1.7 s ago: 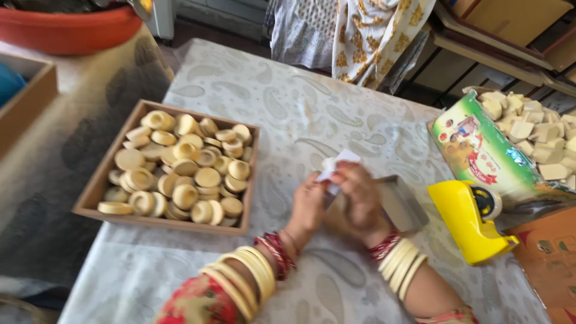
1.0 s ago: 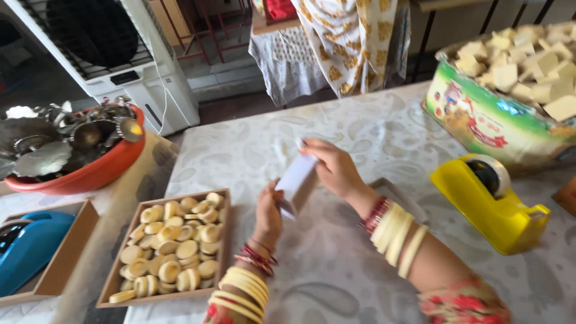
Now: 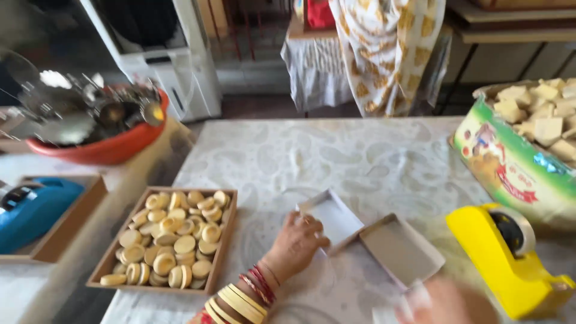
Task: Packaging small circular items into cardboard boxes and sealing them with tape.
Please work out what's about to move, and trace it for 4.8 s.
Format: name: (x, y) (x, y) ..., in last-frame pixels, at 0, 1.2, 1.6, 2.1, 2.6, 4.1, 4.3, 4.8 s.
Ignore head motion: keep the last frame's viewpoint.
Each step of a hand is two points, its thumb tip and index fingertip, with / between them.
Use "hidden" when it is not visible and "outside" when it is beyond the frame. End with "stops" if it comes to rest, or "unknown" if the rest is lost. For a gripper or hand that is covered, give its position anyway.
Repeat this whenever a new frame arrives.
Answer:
small white cardboard box base: (330, 221) (312, 217) (321, 217) (315, 215) (313, 224) (309, 208) (322, 204) (314, 203)
printed box lid with pink sides: (401, 251) (412, 235) (436, 248) stops
small white wiping cloth: hidden (325, 208) (300, 222) (302, 216) (305, 210) (295, 203) (296, 209) (299, 221)
left hand: (317, 246)/(325, 249) (308, 252)/(296, 218) (316, 250)/(286, 198) (313, 248)/(290, 194) (312, 253)/(289, 195) (308, 242)/(287, 190) (303, 243)/(295, 195) (298, 234)/(291, 193)

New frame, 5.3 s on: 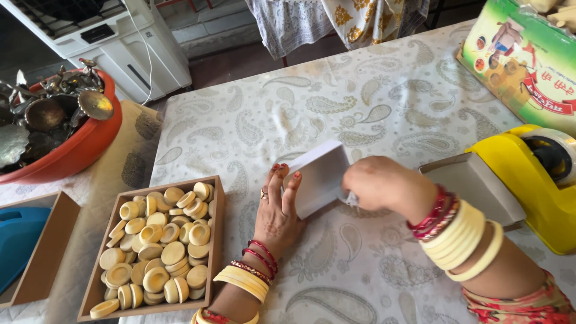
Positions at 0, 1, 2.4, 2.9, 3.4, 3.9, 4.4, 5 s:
small white cardboard box base: (318, 178) (306, 188) (302, 183) (292, 187) (329, 207) (321, 197) (331, 204) (332, 210)
small white wiping cloth: (350, 199) (307, 175) (326, 170) (303, 179) (322, 166) (302, 209) (334, 166) (323, 180)
left hand: (300, 215)/(296, 174) (270, 184)/(292, 178) (285, 192)/(288, 192) (331, 212)/(324, 194) (350, 236)/(349, 224) (352, 241)/(349, 212) (341, 234)/(347, 224) (344, 232)/(337, 204)
right hand: (361, 191)/(351, 192) (322, 178)/(320, 174) (321, 163)/(322, 147) (326, 175)/(317, 175) (325, 169)/(327, 173) (305, 227)/(299, 221) (338, 150)/(327, 157) (338, 170)/(332, 168)

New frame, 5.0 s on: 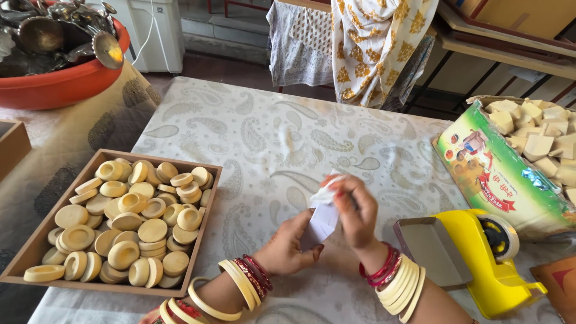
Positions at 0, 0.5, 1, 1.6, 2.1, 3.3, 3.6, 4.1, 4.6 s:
small white cardboard box base: (320, 223) (317, 202) (313, 228) (322, 209) (284, 170) (294, 170) stops
printed box lid with pink sides: (433, 252) (433, 252) (433, 252) (433, 252) (433, 252) (337, 248) stops
small white wiping cloth: (325, 193) (332, 173) (309, 202) (333, 167) (396, 203) (333, 241) (316, 257) (313, 223) (343, 222)
left hand: (321, 249)/(322, 221) (306, 234)/(304, 218) (321, 253)/(325, 215) (320, 237)/(318, 222) (297, 203)/(306, 187) (327, 288)/(316, 215) (325, 283)/(308, 204) (322, 280)/(306, 201) (318, 280)/(305, 204)
right hand: (344, 188)/(336, 184) (343, 174)/(333, 171) (324, 203)/(318, 193) (338, 174)/(336, 170) (403, 208)/(410, 203) (343, 250)/(331, 234) (337, 258)/(327, 258) (321, 233)/(321, 231) (354, 227)/(351, 225)

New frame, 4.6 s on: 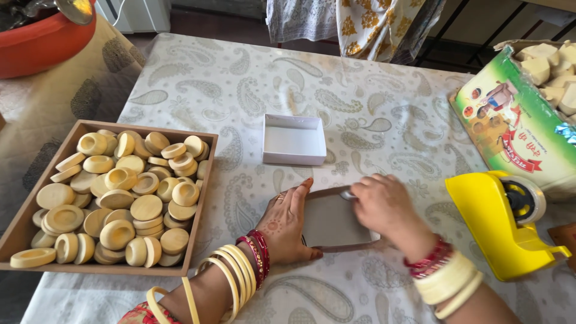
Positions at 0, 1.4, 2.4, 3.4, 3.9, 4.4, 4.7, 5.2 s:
printed box lid with pink sides: (338, 219) (322, 203) (327, 202) (317, 209) (323, 202) (319, 195) (315, 189) (308, 190)
small white wiping cloth: (348, 193) (311, 203) (375, 203) (347, 248) (321, 209) (310, 214) (315, 251) (315, 224)
left hand: (321, 256)/(306, 176) (290, 197)/(298, 194) (289, 200)/(295, 194) (282, 198)/(286, 184) (300, 206)/(304, 189) (289, 196)/(300, 192) (289, 203)/(298, 196) (309, 241)/(309, 218)
right hand: (359, 199)/(356, 197) (328, 214)/(315, 201) (388, 203)/(372, 207) (362, 242)/(348, 245) (341, 221)/(331, 206) (321, 254)/(315, 239) (329, 262)/(323, 253) (327, 244)/(321, 233)

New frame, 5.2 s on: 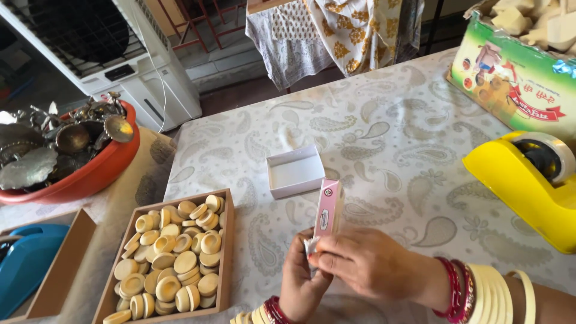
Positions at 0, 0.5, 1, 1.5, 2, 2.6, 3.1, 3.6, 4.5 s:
printed box lid with pink sides: (328, 216) (343, 230) (347, 213) (334, 228) (344, 239) (326, 230) (324, 226) (324, 232) (326, 222)
small white wiping cloth: (311, 248) (344, 183) (315, 255) (323, 229) (339, 203) (369, 196) (334, 223) (310, 223) (354, 240)
left hand: (331, 263)/(324, 242) (343, 275)/(336, 242) (337, 274)/(331, 242) (345, 267)/(330, 234) (347, 272)/(340, 230) (317, 234)/(283, 212) (343, 267)/(292, 214) (337, 269)/(292, 208) (333, 263)/(293, 205)
right hand: (329, 262)/(316, 254) (357, 193)/(343, 187) (329, 267)/(320, 260) (346, 225)/(325, 221) (354, 206)/(337, 202) (372, 184)/(360, 176) (343, 224)/(335, 208) (332, 225)/(315, 222) (368, 228)/(351, 239)

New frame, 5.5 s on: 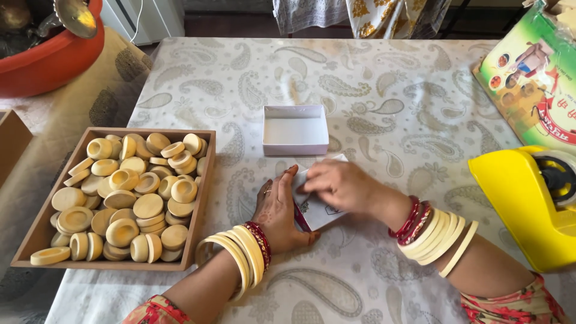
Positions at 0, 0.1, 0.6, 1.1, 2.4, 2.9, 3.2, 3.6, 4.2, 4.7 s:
printed box lid with pink sides: (320, 196) (322, 193) (328, 192) (324, 178) (320, 189) (315, 197) (316, 189) (327, 192) (370, 129) (408, 100)
small white wiping cloth: (303, 191) (302, 202) (361, 196) (390, 169) (319, 220) (312, 222) (308, 223) (354, 176) outside outside
left hand: (316, 236)/(291, 165) (316, 237)/(290, 165) (313, 234)/(293, 169) (270, 187)/(287, 185) (319, 237)/(292, 160) (319, 236)/(297, 162) (315, 238)/(292, 161) (303, 246)/(300, 186) (323, 135)/(331, 127) (402, 140)/(410, 136)
right hand: (322, 191)/(305, 188) (322, 208)/(307, 207) (370, 184)/(356, 193) (388, 157)/(365, 139) (332, 217)/(322, 221) (312, 189)/(309, 186) (324, 220)/(311, 226) (374, 165)/(357, 174) outside outside

